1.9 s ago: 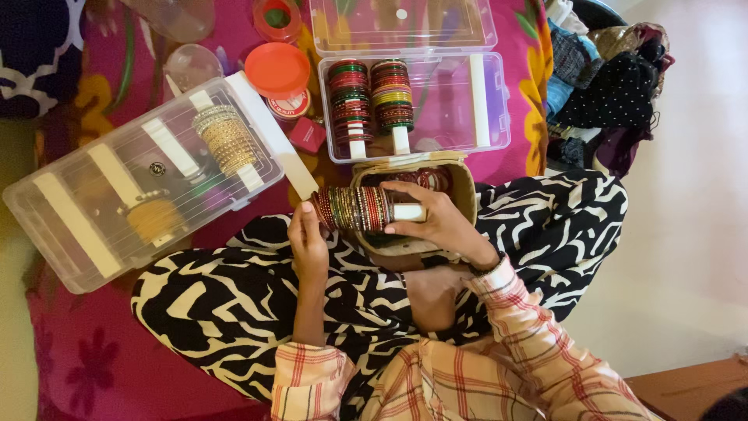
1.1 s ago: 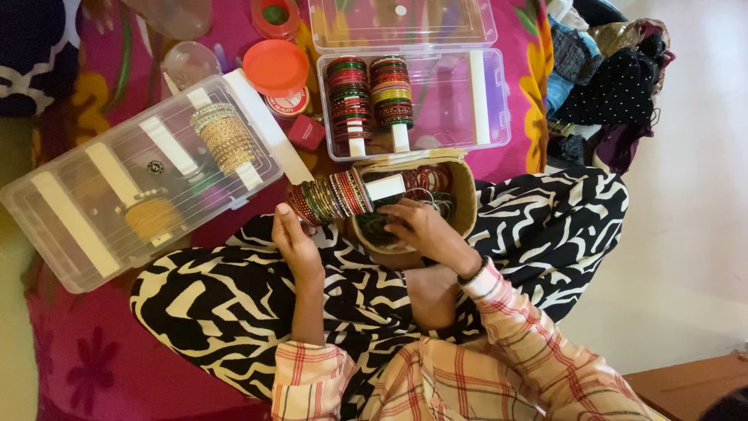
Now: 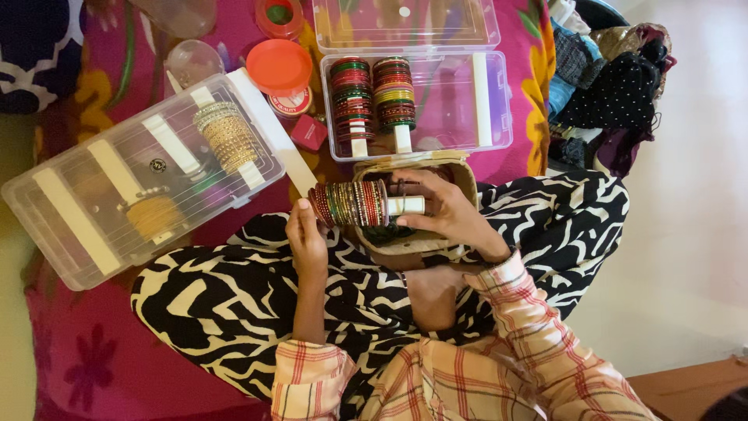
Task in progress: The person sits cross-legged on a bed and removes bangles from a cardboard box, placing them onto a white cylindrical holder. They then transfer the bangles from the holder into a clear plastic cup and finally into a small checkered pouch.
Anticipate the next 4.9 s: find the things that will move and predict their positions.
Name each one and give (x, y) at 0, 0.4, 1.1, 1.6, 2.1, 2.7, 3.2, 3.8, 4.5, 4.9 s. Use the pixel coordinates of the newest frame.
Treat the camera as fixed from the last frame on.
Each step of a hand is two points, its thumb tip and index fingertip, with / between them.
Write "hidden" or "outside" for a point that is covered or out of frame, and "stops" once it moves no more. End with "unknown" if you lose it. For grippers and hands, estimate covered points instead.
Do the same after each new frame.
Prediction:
white holder with stacked bangles: (360, 205) (345, 196) (340, 194) (348, 196) (365, 198) (381, 190) (395, 187) (408, 175) (398, 183) (387, 194)
left hand: (301, 203)/(319, 221) (284, 204)/(304, 222) (278, 205)/(303, 217) (289, 204)/(309, 221) (312, 203)/(327, 215) (358, 222)/(340, 208) (355, 217)/(347, 207) (365, 237)/(358, 229) (371, 230)/(366, 221) (376, 223)/(360, 226)
right hand: (400, 223)/(392, 173) (426, 190)/(426, 157) (388, 216)/(375, 204) (423, 181)/(414, 168) (416, 184)/(404, 177) (430, 172)/(417, 169) (436, 172)/(422, 168) (455, 158)/(445, 158) (444, 167)/(433, 164) (432, 174)/(422, 173)

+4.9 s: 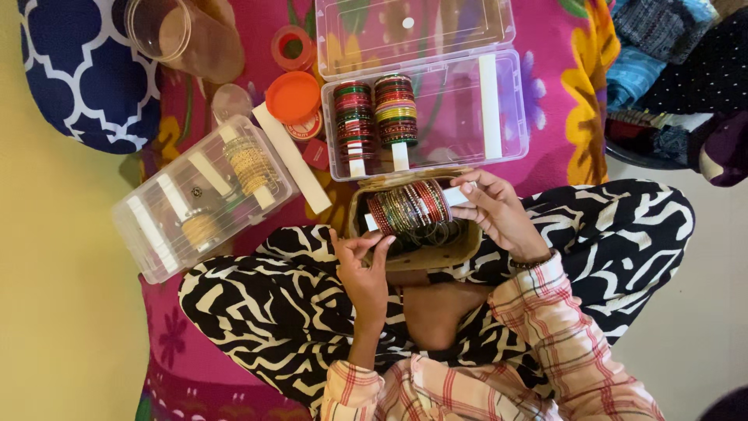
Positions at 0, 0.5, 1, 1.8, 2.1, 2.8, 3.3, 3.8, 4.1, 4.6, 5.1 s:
white holder with stacked bangles: (414, 207) (419, 202) (435, 187) (413, 206) (415, 202) (438, 187) (426, 194) (420, 200) (423, 198) (440, 186) (425, 195)
left hand: (388, 241)/(370, 244) (375, 242)/(367, 253) (378, 247)/(366, 253) (395, 237)/(379, 243) (380, 237)/(375, 237) (375, 242)/(366, 247) (385, 241)/(366, 244) (384, 237)/(370, 238) (376, 240)/(358, 240) (369, 241)/(359, 244) (385, 240)/(357, 231)
right hand: (469, 184)/(458, 182) (473, 181)/(462, 180) (495, 165)/(480, 167) (467, 185)/(455, 183) (470, 181)/(458, 177) (494, 168)/(482, 168) (480, 173)/(468, 173) (473, 179)/(461, 177) (477, 178)/(466, 176) (496, 168)/(484, 167) (479, 176)/(469, 174)

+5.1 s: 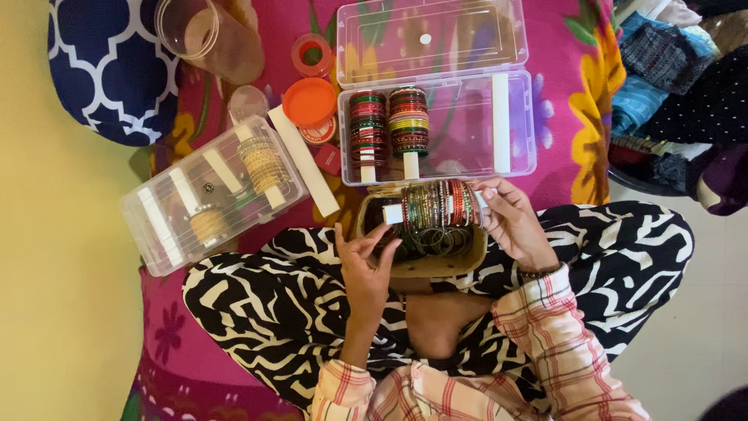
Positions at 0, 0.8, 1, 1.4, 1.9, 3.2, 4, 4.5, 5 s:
white holder with stacked bangles: (435, 205) (455, 194) (462, 192) (449, 198) (440, 206) (447, 201) (454, 195) (474, 185) (450, 203)
left hand: (395, 244)/(368, 234) (374, 238)/(351, 247) (375, 238)/(362, 241) (385, 240)/(376, 227) (413, 232)/(387, 234) (419, 227)/(397, 224) (397, 235)/(373, 234) (395, 245)/(380, 237) (438, 237)/(419, 228)
right hand: (488, 189)/(479, 188) (511, 182)/(499, 180) (515, 180)/(504, 179) (503, 182)/(491, 182) (492, 189)/(492, 186) (496, 187)/(495, 183) (502, 183)/(504, 181) (523, 176)/(523, 177) (495, 189)/(494, 189)

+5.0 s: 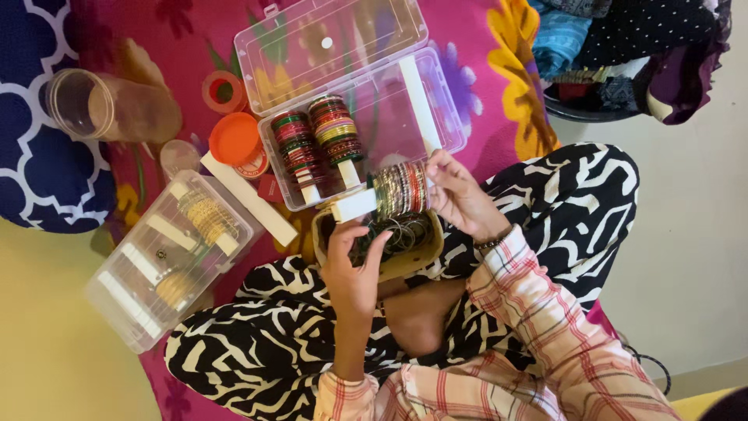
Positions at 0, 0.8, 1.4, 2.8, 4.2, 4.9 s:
white holder with stacked bangles: (392, 193) (391, 189) (408, 174) (396, 187) (394, 192) (402, 185)
thin green bangle: hidden (368, 201) (349, 234) hidden hidden hidden
thin gold bangle: hidden hidden hidden hidden (376, 197) (332, 212)
left hand: (384, 234)/(362, 231) (358, 233)/(350, 236) (356, 252)/(344, 254) (317, 251)/(297, 274) (375, 228)/(357, 235) (346, 236)/(322, 246)
right hand: (432, 167)/(431, 167) (433, 169)/(430, 161) (451, 158)/(449, 153) (438, 168)/(436, 162) (433, 169)/(431, 162) (438, 165)/(438, 158)

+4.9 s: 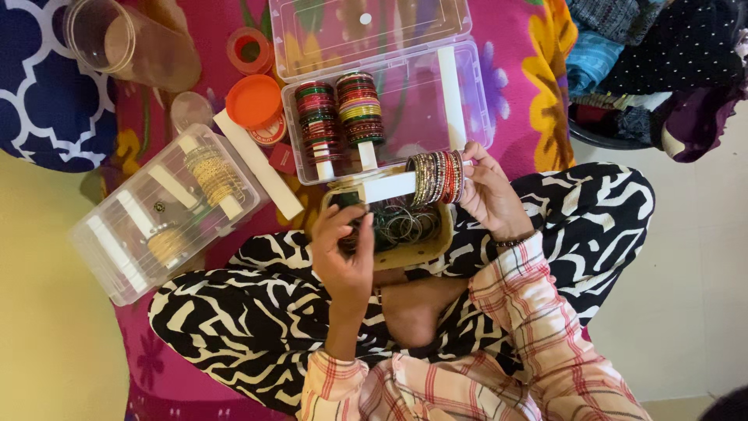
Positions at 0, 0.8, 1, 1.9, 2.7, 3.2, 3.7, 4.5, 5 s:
white holder with stacked bangles: (425, 179) (428, 176) (426, 177) (429, 175) (423, 177) (425, 179) (435, 166) (420, 178) (426, 174)
thin gold bangle: hidden hidden hidden hidden (416, 178) (379, 184) hidden hidden hidden
thin dark bangle: hidden hidden hidden hidden hidden hidden hidden (413, 178) (365, 194)
left hand: (371, 220)/(348, 226) (393, 223)/(388, 210) (400, 222)/(379, 202) (362, 218)/(352, 214) (417, 214)/(399, 202) (393, 213)/(377, 206) (405, 218)/(395, 195) (413, 208)/(392, 198) (371, 224)/(340, 239)
right hand: (465, 164)/(466, 157) (471, 160)/(471, 155) (469, 161)/(468, 157) (471, 159)/(471, 154) (465, 162)/(466, 158) (466, 161)/(467, 158) (478, 157)/(479, 149) (462, 162)/(464, 158) (469, 160)/(468, 154)

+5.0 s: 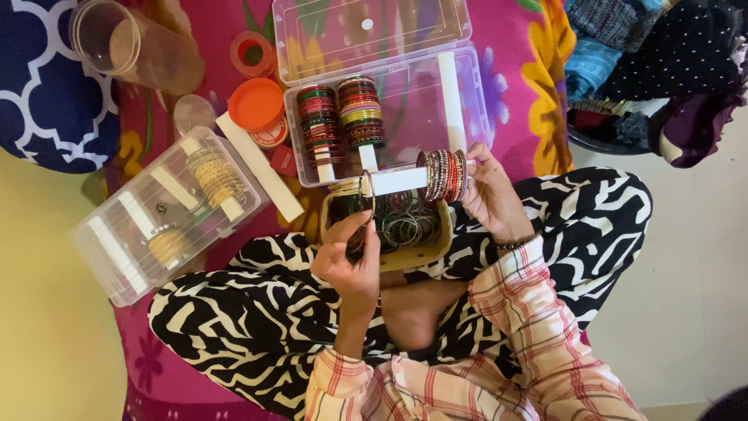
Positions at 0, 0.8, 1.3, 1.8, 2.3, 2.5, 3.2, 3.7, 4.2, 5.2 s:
white holder with stacked bangles: (427, 177) (440, 159) (428, 178) (438, 168) (442, 160) (440, 161) (435, 171) (442, 164) (446, 155) (427, 177)
thin dark bangle: (367, 195) (407, 194) hidden hidden hidden hidden hidden hidden hidden hidden
thin gold bangle: hidden hidden (425, 175) (381, 179) (404, 199) hidden hidden hidden hidden hidden
thin gold bangle: hidden hidden hidden hidden hidden hidden (378, 179) (343, 229) hidden hidden
left hand: (372, 226)/(341, 240) (414, 215)/(403, 206) (419, 210)/(393, 203) (392, 212)/(379, 238) (417, 224)/(404, 213) (419, 222)/(405, 205) (390, 214)/(376, 213) (378, 229)/(335, 247) (431, 228)/(415, 205) (395, 214)/(369, 201)
right hand: (470, 162)/(469, 157) (484, 158)/(484, 149) (472, 163)/(473, 156) (479, 157)/(481, 150) (485, 157)/(486, 147) (485, 154)/(484, 147) (475, 159)/(477, 152) (485, 154)/(484, 147) (492, 146)/(488, 146) (468, 161)/(469, 159)

